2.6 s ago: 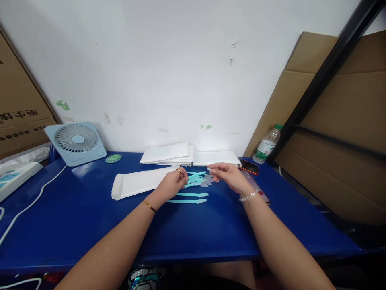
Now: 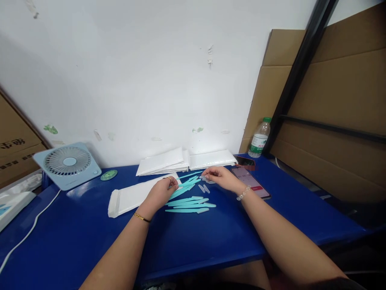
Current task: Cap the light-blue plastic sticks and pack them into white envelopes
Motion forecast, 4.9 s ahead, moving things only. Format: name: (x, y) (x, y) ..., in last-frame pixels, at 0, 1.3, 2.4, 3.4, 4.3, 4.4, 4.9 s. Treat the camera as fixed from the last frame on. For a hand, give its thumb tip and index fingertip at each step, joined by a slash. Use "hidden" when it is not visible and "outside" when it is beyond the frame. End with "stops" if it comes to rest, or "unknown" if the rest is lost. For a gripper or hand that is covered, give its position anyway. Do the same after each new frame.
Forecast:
light-blue plastic stick: hidden hidden (191, 187) (191, 196) stops
light-blue plastic stick: hidden hidden hidden (191, 189) (187, 183) (188, 183) (192, 188)
clear plastic cap: hidden hidden hidden hidden (204, 173) (204, 174) (200, 184)
left hand: (177, 186)/(176, 189) (184, 191)/(181, 193) (182, 184)/(180, 190) (185, 190)/(185, 189) (183, 185)/(180, 189) (183, 185)/(181, 189) (188, 191)/(184, 194)
right hand: (206, 177)/(204, 177) (201, 177)/(204, 184) (203, 174)/(204, 174) (209, 187)/(206, 186) (207, 170)/(209, 173) (205, 171)/(207, 174) (202, 181)/(206, 184)

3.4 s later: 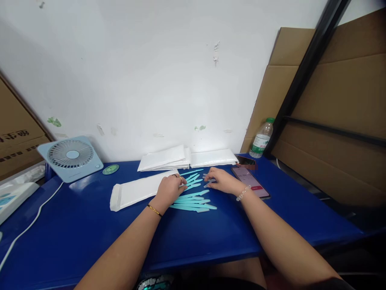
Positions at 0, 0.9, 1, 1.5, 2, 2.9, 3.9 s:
light-blue plastic stick: (191, 186) (187, 179) (188, 180) (192, 185) stops
light-blue plastic stick: hidden hidden hidden (190, 178) (193, 178) (197, 170) (197, 176)
clear plastic cap: hidden (205, 170) (205, 171) (201, 181) (205, 183) stops
clear plastic cap: hidden hidden hidden hidden (210, 177) (210, 164) (205, 172)
left hand: (185, 186)/(185, 186) (183, 181)/(181, 185) (184, 182)/(181, 185) (188, 187)/(184, 190) (188, 181)/(186, 182) (193, 174)/(193, 176) (193, 176)/(192, 178)
right hand: (209, 184)/(207, 183) (208, 168)/(210, 170) (206, 169)/(208, 171) (203, 178)/(206, 181) (211, 179)/(212, 180) (215, 163)/(213, 163) (207, 170)/(208, 173)

